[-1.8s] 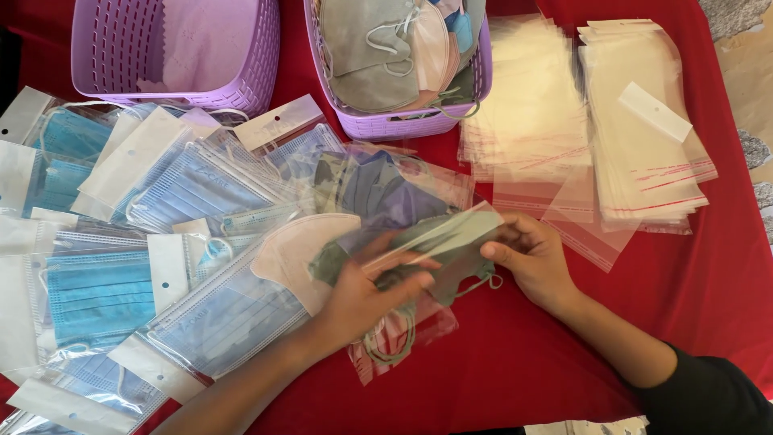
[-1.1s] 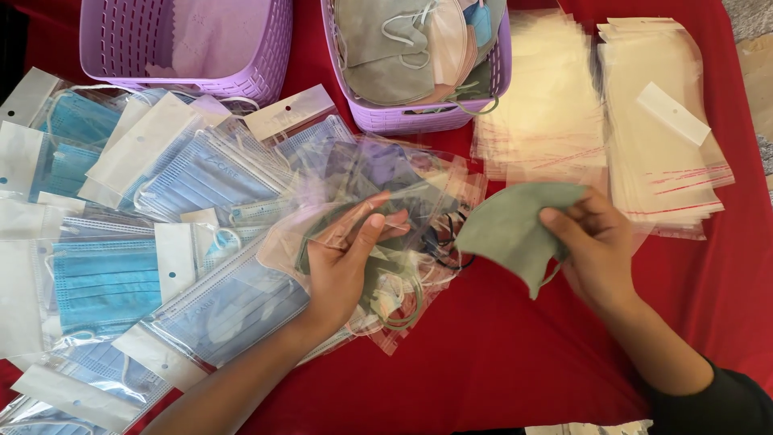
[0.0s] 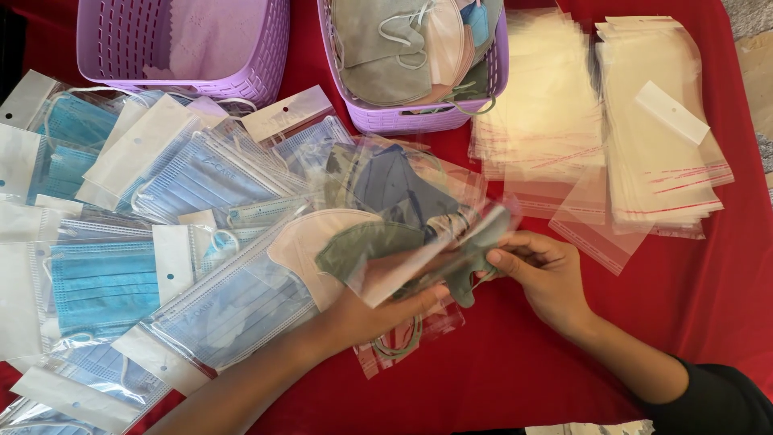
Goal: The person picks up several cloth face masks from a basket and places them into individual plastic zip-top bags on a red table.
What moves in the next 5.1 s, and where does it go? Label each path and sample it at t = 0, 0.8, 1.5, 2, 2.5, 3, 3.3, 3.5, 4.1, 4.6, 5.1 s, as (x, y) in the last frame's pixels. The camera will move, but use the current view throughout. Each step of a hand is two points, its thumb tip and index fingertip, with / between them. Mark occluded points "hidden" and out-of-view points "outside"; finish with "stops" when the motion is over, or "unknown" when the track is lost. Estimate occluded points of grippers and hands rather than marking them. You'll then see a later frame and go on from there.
olive green cloth mask: (469, 260) (475, 253) (473, 229) (474, 258) (468, 259) (471, 261) (464, 257) (465, 252) (460, 262) (450, 267) (448, 255)
clear plastic bag: (429, 251) (440, 241) (438, 219) (459, 242) (458, 251) (465, 254) (457, 254) (465, 248) (465, 257) (468, 266) (463, 256)
left hand: (450, 293)/(456, 240) (442, 335)/(443, 227) (426, 260)/(427, 211) (429, 270)/(426, 221) (427, 264)/(425, 239) (443, 283)/(431, 228) (426, 253)/(425, 234) (435, 269)/(426, 221) (437, 269)/(432, 236) (440, 273)/(436, 234) (409, 241)/(412, 228)
right hand: (491, 253)/(488, 241) (510, 248)/(506, 230) (506, 234)/(518, 201) (499, 255)/(496, 252) (496, 258)/(493, 250) (494, 253)/(492, 244) (481, 258)/(485, 250) (491, 252)/(489, 245) (469, 266)/(471, 251) (464, 277)/(470, 275) (475, 270)/(471, 250)

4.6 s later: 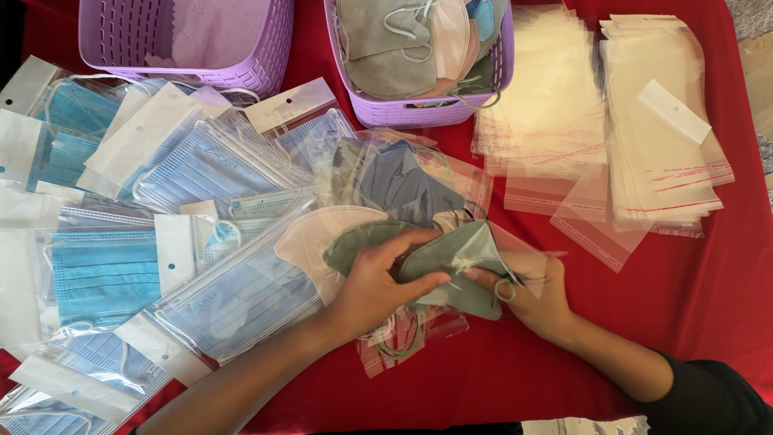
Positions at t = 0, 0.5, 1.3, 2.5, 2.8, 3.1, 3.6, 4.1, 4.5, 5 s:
olive green cloth mask: (454, 266) (452, 254) (364, 215) stops
clear plastic bag: (471, 266) (468, 256) (366, 230) stops
grey cloth mask: (382, 30) (382, 30) (400, 23) (410, 3) (392, 19) (442, 265) (462, 267) (471, 255) (497, 253) (483, 245)
clear plastic bag: (539, 190) (539, 190) (539, 190) (539, 190) (539, 190) (548, 198) (477, 198) (430, 210) (460, 211) (448, 213)
left hand: (443, 272)/(440, 233) (412, 240)/(415, 226) (357, 36)/outside outside/(364, 3) (338, 38)/(345, 52) (414, 236)/(428, 220) (463, 283)/(469, 253) (446, 269)/(454, 246) (469, 259)/(480, 249) (462, 277)/(464, 248)
right hand: (466, 276)/(472, 274) (477, 269)/(474, 250) (459, 285)/(447, 249) (460, 286)/(445, 250) (486, 267)/(472, 241) (562, 198)/(574, 167) (511, 245)/(505, 231) (533, 224)/(519, 181) (515, 253)/(517, 248) (495, 246)/(495, 232)

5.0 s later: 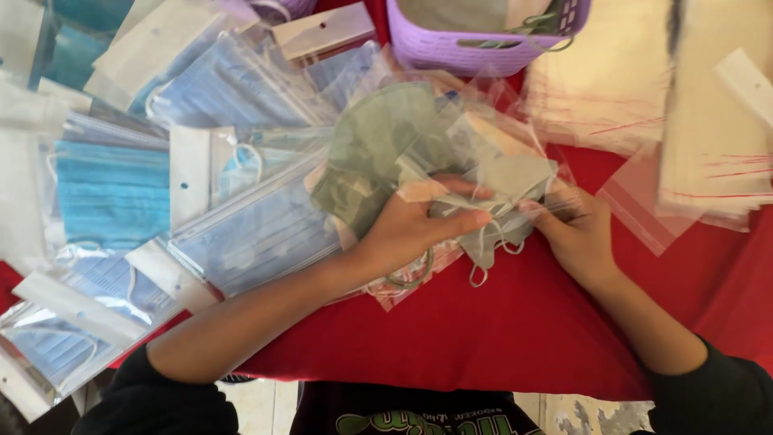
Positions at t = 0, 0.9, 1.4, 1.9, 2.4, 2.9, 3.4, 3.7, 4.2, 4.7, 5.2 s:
grey cloth mask: (507, 199) (503, 208) (581, 183) (510, 210) (500, 224) (505, 216) (556, 243) (531, 230) (515, 196) (523, 210) (506, 198)
clear plastic bag: (473, 163) (455, 147) (434, 145) (451, 144) (470, 166) (473, 184) (506, 218) (482, 212) (472, 171) (490, 189) (480, 180)
left hand: (486, 224)/(491, 196) (449, 192)/(444, 144) (436, 180)/(422, 135) (476, 212)/(464, 144) (496, 233)/(496, 175) (497, 258)/(502, 191) (449, 197)/(477, 176) (489, 228)/(499, 157) (466, 202)/(457, 143) (471, 209)/(455, 147) (466, 199)/(427, 119)
right hand: (516, 205)/(519, 191) (529, 197)/(523, 193) (623, 179)/(634, 160) (550, 208)/(542, 200) (525, 215)/(514, 214) (534, 211)/(530, 200) (569, 214)/(575, 206) (538, 210)/(546, 203) (555, 198)/(568, 185) (556, 199)/(557, 194) (545, 204)/(544, 188)

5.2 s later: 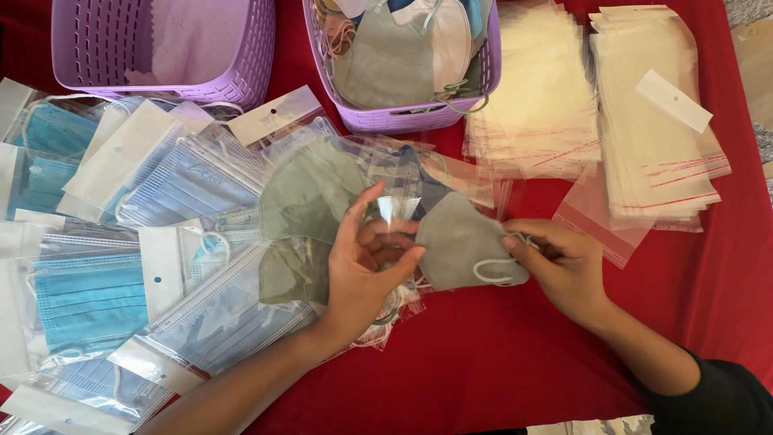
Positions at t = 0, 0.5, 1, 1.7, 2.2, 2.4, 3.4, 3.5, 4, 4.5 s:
olive green cloth mask: (312, 193) (312, 193) (312, 193) (312, 193) (312, 193) (312, 193) (327, 188) (304, 183) (266, 176) (285, 186)
clear plastic bag: (314, 208) (314, 208) (314, 208) (314, 208) hidden hidden (330, 198) (307, 193) (270, 186) (293, 200)
grey cloth mask: (466, 245) (454, 265) (447, 262) (447, 270) (424, 238) (356, 232) (251, 229) (225, 231) (179, 229) (197, 236)
clear plastic bag: (441, 230) (453, 259) (454, 256) (462, 265) (440, 237) (367, 243) (263, 239) (236, 241) (190, 239) (207, 250)
pile of bagged masks: (210, 248) (210, 248) (210, 248) (210, 248) (210, 248) (210, 248) (191, 254) (172, 254) (142, 252) (160, 261)
left hand: (425, 255)/(377, 186) (442, 282)/(405, 195) (443, 277)/(400, 195) (442, 269)/(427, 227) (388, 236)/(394, 226) (337, 214)/(328, 171) (395, 282)/(415, 245) (376, 280)/(394, 244) (358, 286)/(358, 227) (364, 44)/(367, 37)
right hand: (507, 241)/(504, 226) (491, 257)/(488, 239) (485, 263)/(484, 238) (479, 261)/(479, 241) (514, 273)/(510, 247) (493, 253)/(487, 225) (472, 263)/(464, 222) stops

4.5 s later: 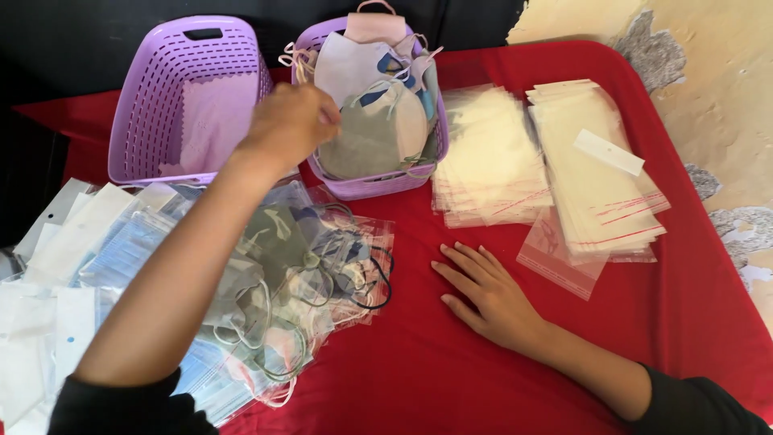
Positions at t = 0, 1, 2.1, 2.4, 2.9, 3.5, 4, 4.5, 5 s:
grey cloth mask: (362, 143) (312, 110) (421, 283) (422, 276) (417, 284) (413, 280) (435, 262) (434, 270) (438, 275)
clear plastic bag: hidden hidden hidden hidden (484, 231) (415, 257) (376, 234) (353, 262) (357, 244)
left hand: (336, 129)/(339, 124) (303, 89)/(295, 82) (396, 295)/(410, 282) (392, 287)/(412, 272) (391, 283)/(417, 273) (403, 299)/(408, 285) (380, 282)/(374, 284) (372, 269)/(365, 278) (369, 274)/(376, 247)
right hand: (446, 298)/(434, 263) (446, 294)/(436, 263) (511, 227)/(511, 223) (505, 230)/(502, 226) (475, 271)/(466, 270) (462, 295)/(500, 247) (456, 276)/(461, 240) (464, 280)/(452, 266) (461, 286)/(448, 271)

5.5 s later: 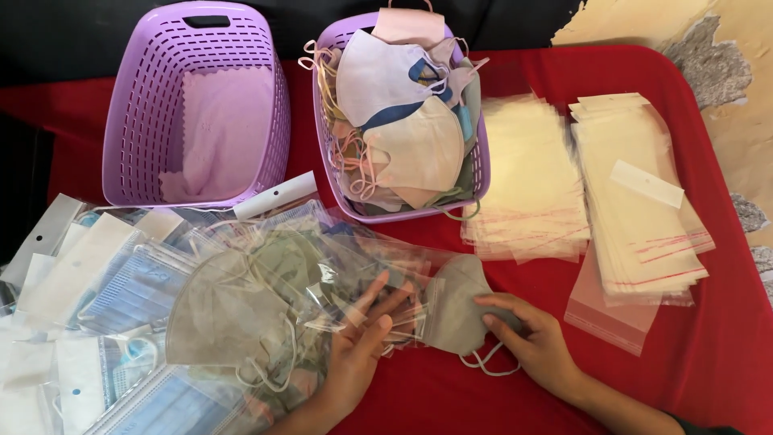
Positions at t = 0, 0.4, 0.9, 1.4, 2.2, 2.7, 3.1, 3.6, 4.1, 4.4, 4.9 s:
grey cloth mask: (463, 304) (525, 273) (475, 272) (466, 252) (448, 295) (438, 295) (432, 286) (437, 283) (454, 270) (455, 283) (452, 287)
clear plastic bag: (368, 290) (366, 286) (370, 276) (376, 261) (407, 274) (414, 263) (408, 252) (397, 259) (426, 267) (425, 279) (423, 276)
left hand: (385, 319)/(383, 276) (373, 308)/(371, 267) (381, 302)/(384, 259) (385, 284)/(385, 243) (416, 308)/(419, 267) (419, 313)/(423, 264) (414, 313)/(420, 275) (433, 321)/(442, 299) (410, 330)/(409, 275) (424, 314)/(420, 277) (417, 310)/(406, 272)
right hand: (489, 321)/(477, 301) (550, 301)/(565, 281) (507, 297)/(508, 275) (493, 276)/(495, 248) (478, 300)/(469, 283) (472, 291)/(467, 279) (468, 288)/(464, 263) (473, 290)/(466, 266) (491, 272)/(491, 269) (483, 273)/(493, 283) (473, 283)/(504, 296)

